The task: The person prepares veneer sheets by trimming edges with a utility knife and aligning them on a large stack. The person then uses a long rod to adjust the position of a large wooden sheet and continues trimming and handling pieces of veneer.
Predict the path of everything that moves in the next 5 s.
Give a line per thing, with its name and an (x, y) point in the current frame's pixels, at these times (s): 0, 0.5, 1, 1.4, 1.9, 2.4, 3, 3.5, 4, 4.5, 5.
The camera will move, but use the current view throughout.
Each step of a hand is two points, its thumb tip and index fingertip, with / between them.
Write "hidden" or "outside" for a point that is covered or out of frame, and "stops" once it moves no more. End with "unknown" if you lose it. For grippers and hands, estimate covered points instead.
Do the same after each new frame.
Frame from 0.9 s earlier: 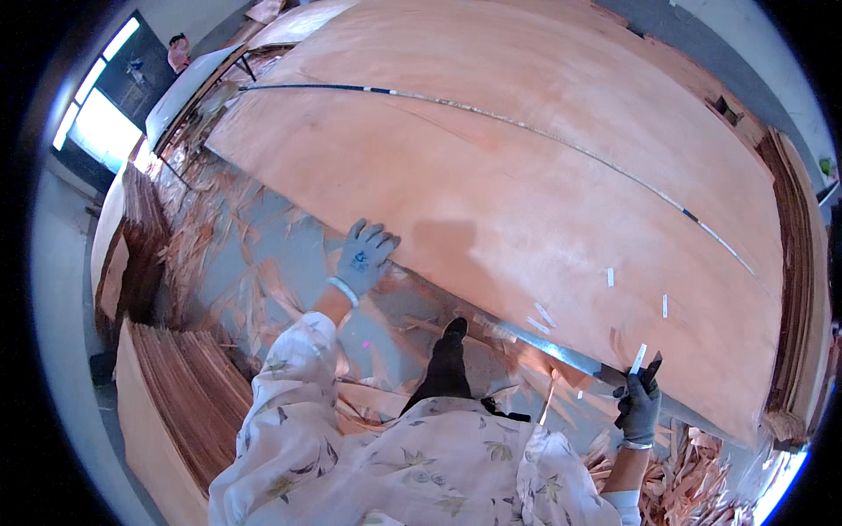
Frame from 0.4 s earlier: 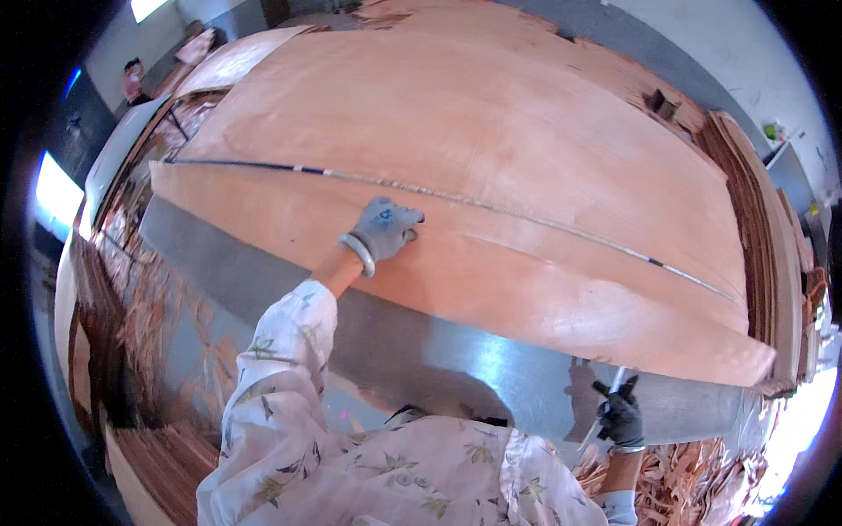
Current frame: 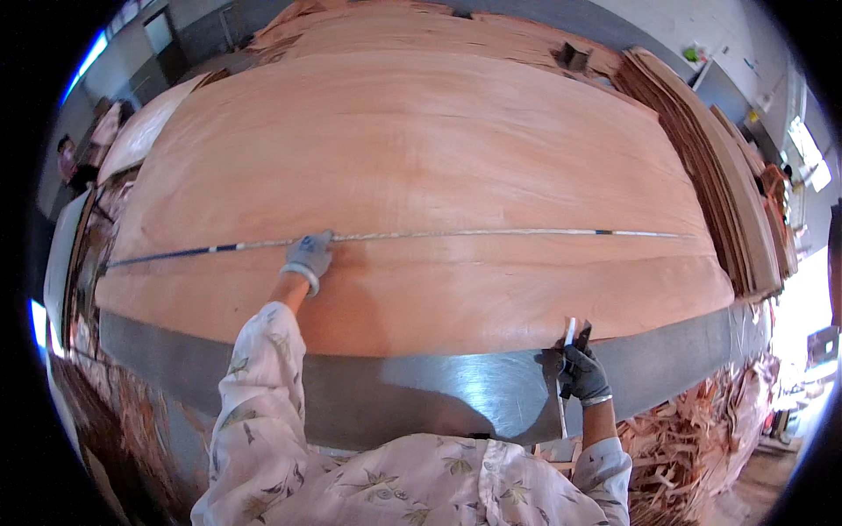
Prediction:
long thin rod: (388, 235) (377, 209) (342, 247) (342, 330) (405, 342) (397, 353) (423, 248) (416, 137) (434, 108) stops
large wood veneer sheet: (421, 178) (421, 178) (421, 178) (421, 178) (449, 198) (494, 209) (508, 186) (508, 186) (508, 186) (529, 202) (562, 202)
black utility knife: (581, 342) (577, 337) (586, 333) (586, 334) (579, 334) (530, 365) (535, 393) (596, 421) (678, 389) (689, 269) (672, 274)
white tape strip: (564, 362) (559, 353) (571, 348) (574, 358) (559, 358) (514, 364) (521, 387) (587, 404) (676, 378) (682, 266) (680, 308)
left hand: (331, 251)/(330, 239) (325, 230)/(322, 215) (315, 254)/(316, 240) (316, 353)/(324, 317) (296, 350)/(307, 333) (254, 357)/(268, 340) (282, 270)/(291, 241) (373, 151)/(381, 130) (626, 295)/(634, 272) (650, 277)/(656, 260) (666, 286)/(672, 273)
right hand: (571, 348)/(564, 339) (566, 347)/(561, 339) (573, 342)/(568, 335) (577, 339)/(571, 330) (567, 339)/(563, 338) (524, 383)/(516, 385) (525, 399)/(521, 386) (588, 420)/(585, 411) (673, 392)/(674, 384) (687, 278)/(684, 272) (670, 282)/(671, 280)

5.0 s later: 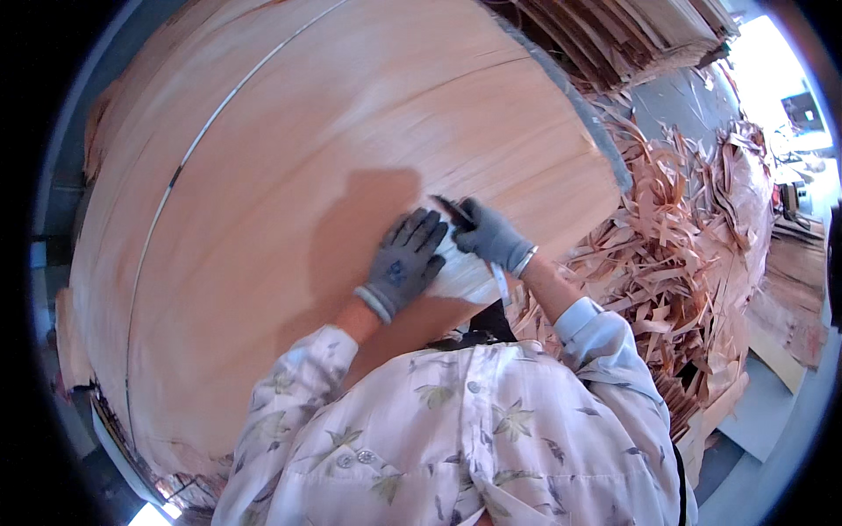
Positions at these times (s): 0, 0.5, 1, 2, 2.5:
black utility knife: (455, 213) (546, 200) (589, 140) (603, 189) (567, 65)
white tape strip: (495, 270) (529, 209) (583, 209) (587, 176) (572, 111)
left hand: (436, 261)/(440, 228) (436, 260)/(440, 231) (563, 163)/(570, 141) (574, 187)/(583, 162) (501, 77)/(496, 61)
right hand: (451, 236)/(458, 224) (538, 219)/(529, 214) (580, 154)/(579, 152) (596, 199)/(588, 198) (559, 75)/(548, 74)

